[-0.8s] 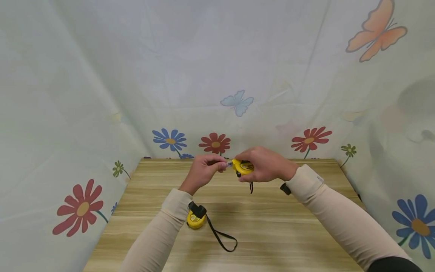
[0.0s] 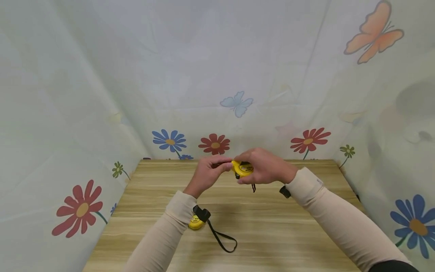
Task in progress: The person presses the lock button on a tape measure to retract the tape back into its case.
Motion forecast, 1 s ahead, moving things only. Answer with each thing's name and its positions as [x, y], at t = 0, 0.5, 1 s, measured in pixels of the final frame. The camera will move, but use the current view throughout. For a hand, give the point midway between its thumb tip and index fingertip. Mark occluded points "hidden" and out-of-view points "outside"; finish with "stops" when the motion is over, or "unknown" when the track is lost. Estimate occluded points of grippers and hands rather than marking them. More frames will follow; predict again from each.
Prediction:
yellow tape measure with black strap: [243, 169] [245, 168] [248, 183]
left hand: [229, 162] [232, 163] [238, 178]
right hand: [230, 171] [231, 172] [235, 184]

